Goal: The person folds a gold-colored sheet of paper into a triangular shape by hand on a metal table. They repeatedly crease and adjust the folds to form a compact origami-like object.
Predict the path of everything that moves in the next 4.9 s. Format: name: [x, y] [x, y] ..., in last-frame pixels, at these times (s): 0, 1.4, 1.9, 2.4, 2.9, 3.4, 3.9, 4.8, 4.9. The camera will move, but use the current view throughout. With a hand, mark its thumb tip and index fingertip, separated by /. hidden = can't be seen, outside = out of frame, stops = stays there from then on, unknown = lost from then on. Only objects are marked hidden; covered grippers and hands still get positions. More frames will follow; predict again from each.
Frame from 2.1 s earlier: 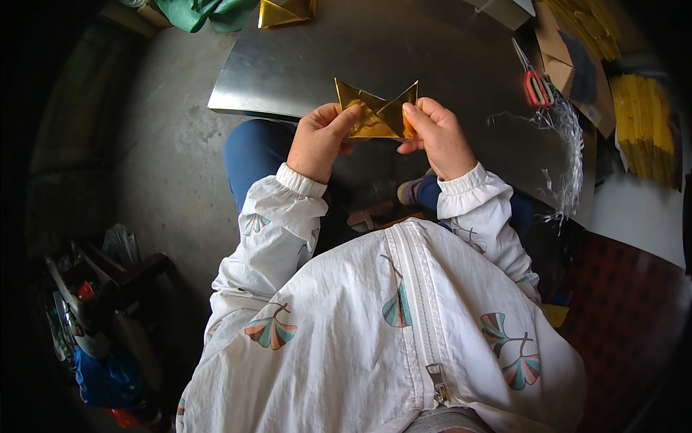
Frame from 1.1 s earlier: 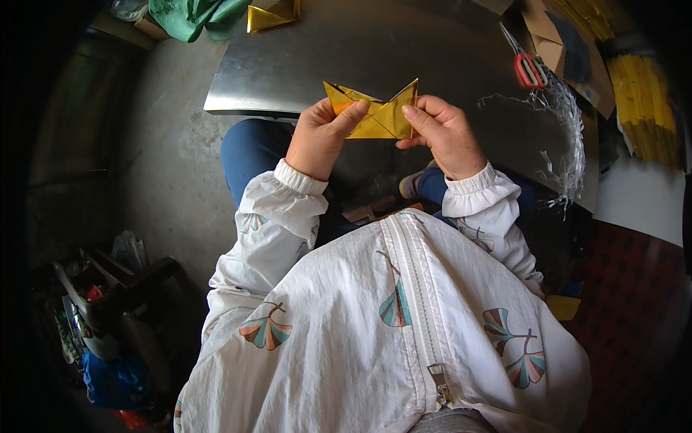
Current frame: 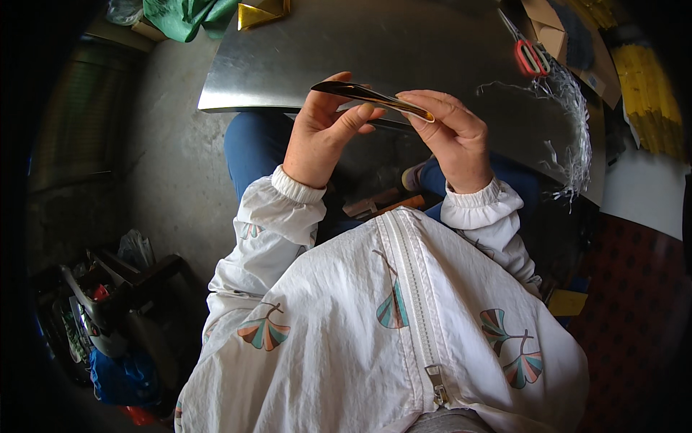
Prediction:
folded gold paper ingot: [373, 99] [371, 146] [373, 153] [377, 153] [379, 148] [376, 148] [376, 144] [369, 135] [369, 134]
left hand: [365, 107]/[354, 78] [365, 138]/[398, 142] [363, 140]/[405, 156] [367, 144]/[406, 158] [371, 118]/[411, 153] [370, 120]/[409, 147] [372, 128]/[404, 143] [366, 116]/[396, 135] [361, 100]/[398, 132]
right hand: [412, 116]/[405, 98] [404, 93]/[392, 81] [396, 97]/[384, 97] [400, 92]/[388, 96] [399, 90]/[387, 93] [396, 99]/[388, 101] [397, 102]/[387, 106] [394, 103]/[382, 106] [392, 114]/[384, 115]

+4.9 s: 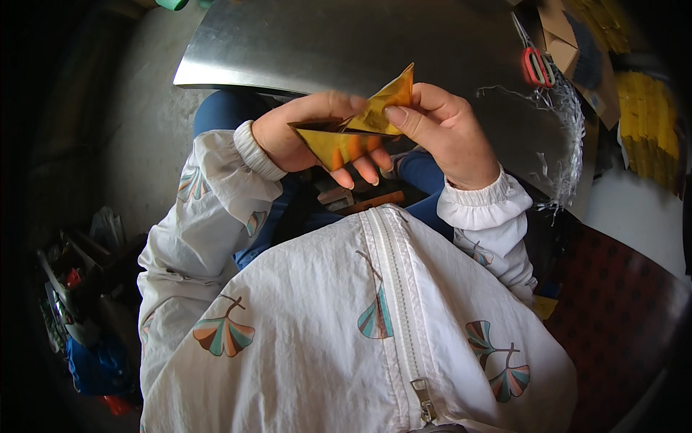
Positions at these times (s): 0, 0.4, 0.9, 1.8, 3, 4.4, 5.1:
folded gold paper ingot: [359, 129] [369, 98] [348, 54] [312, 38] outside [363, 63] [382, 85]
left hand: [355, 90]/[391, 129] [354, 104]/[366, 100] [313, 67]/[323, 45] [287, 33]/[276, 23] [239, 1]/[243, 10] [324, 42]/[338, 57] [344, 55]/[357, 71]
right hand: [389, 110]/[379, 110] [397, 93]/[384, 92] [386, 66]/[374, 53] [326, 33]/[314, 41] outside/[273, 0] [384, 16]/[375, 27] [408, 33]/[386, 49]

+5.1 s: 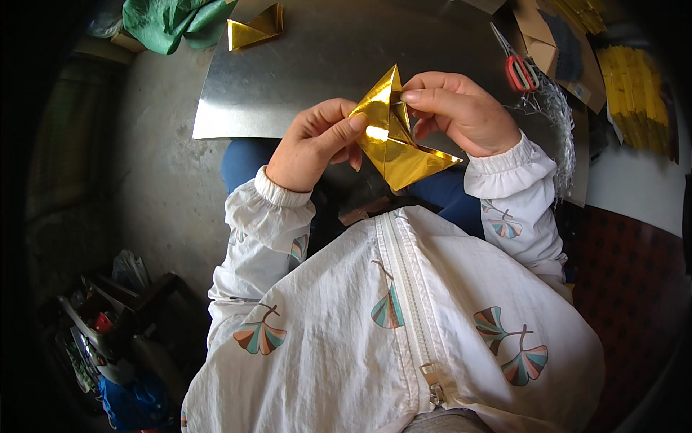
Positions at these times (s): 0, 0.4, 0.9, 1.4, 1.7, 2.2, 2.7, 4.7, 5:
folded gold paper ingot: [394, 137] [393, 139] [390, 144] [392, 139] [389, 137] [384, 143] [382, 154] [388, 150] [385, 156]
left hand: [359, 114]/[370, 124] [357, 114]/[371, 124] [356, 120]/[368, 129] [359, 117]/[368, 127] [355, 114]/[366, 123] [373, 116]/[371, 128] [368, 111]/[365, 129] [383, 118]/[384, 124] [381, 121]/[381, 127]
right hand: [409, 90]/[393, 105] [409, 90]/[389, 105] [410, 98]/[388, 110] [404, 96]/[381, 107] [402, 94]/[376, 107] [393, 100]/[366, 115] [385, 105]/[358, 112] [393, 130]/[377, 122] [390, 141]/[375, 134]

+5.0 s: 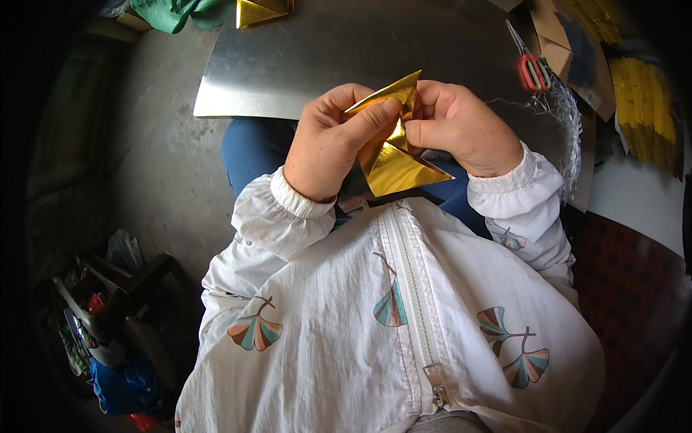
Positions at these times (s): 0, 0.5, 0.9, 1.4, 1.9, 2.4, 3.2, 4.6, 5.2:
folded gold paper ingot: [394, 142] [386, 135] [387, 135] [386, 130] [336, 94] [292, 59] [262, 10] stops
tied stack of white-backed paper: [505, 3] [505, 3] [505, 3] [505, 3] [505, 3] [505, 3] [505, 3] outside outside
left hand: [392, 105]/[391, 112] [381, 97]/[380, 106] [385, 98]/[384, 102] [378, 93]/[378, 100] [323, 66]/[331, 72] [282, 43]/[283, 54] [243, 8]/[243, 24] [222, 14]/[215, 27] [243, 11]/[242, 19]
right hand: [400, 126]/[384, 119] [407, 119]/[392, 129] [404, 121]/[400, 132] [404, 125]/[395, 128] [345, 93]/[342, 94] [300, 54]/[304, 57] [279, 1]/[288, 11] outside outside

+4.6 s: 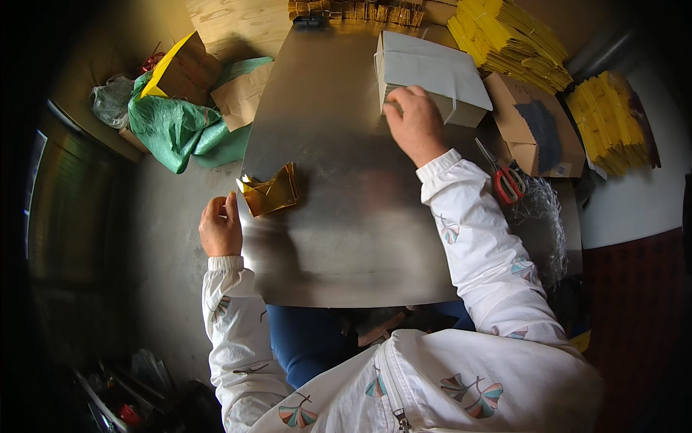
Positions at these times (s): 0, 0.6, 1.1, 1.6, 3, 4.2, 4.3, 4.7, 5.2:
gold foil sheet with white back: hidden hidden hidden [425, 64] [408, 250] [399, 245] stops
tied stack of white-backed paper: [429, 80] [430, 77] [455, 124] stops
left hand: [232, 194]/[228, 204] [256, 207]/[256, 212] [264, 205]/[263, 211] [275, 202]/[271, 204] [348, 255]/[344, 254] [340, 245]/[336, 256] [339, 243]/[337, 258] [340, 243]/[337, 257] [343, 242]/[334, 248]
right hand: [386, 108]/[393, 102] [424, 94]/[429, 94] [426, 92]/[425, 91] [426, 69]/[426, 71] [467, 235]/[470, 245] [451, 215]/[462, 231] stops

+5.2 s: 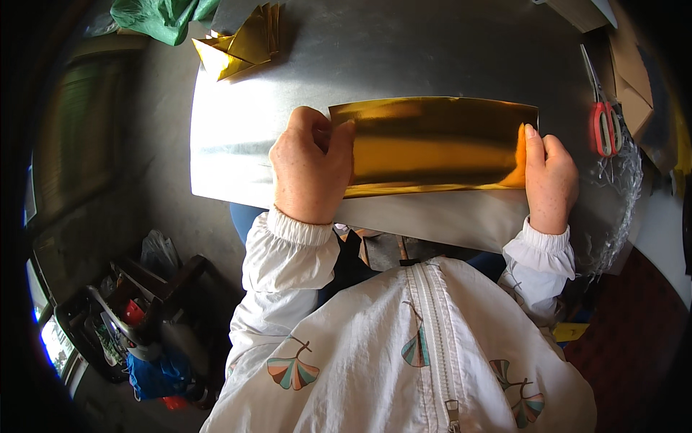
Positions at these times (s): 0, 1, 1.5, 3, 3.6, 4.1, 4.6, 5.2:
gold foil sheet with white back: [435, 145] [435, 146] [436, 146] [440, 142] [434, 136] [427, 126] stops
left hand: [344, 121]/[328, 129] [345, 127]/[331, 136] [348, 127]/[331, 132] [401, 157]/[446, 130] [369, 152]/[435, 161] [452, 214]/[468, 159] [395, 238]/[396, 171] [472, 222]/[476, 152]
right hand: [526, 127]/[534, 157] [527, 130]/[533, 155] [534, 128]/[539, 158] [524, 132]/[531, 116] [514, 134]/[517, 114] [504, 124]/[514, 107] [506, 125]/[512, 107] [506, 124]/[515, 101]

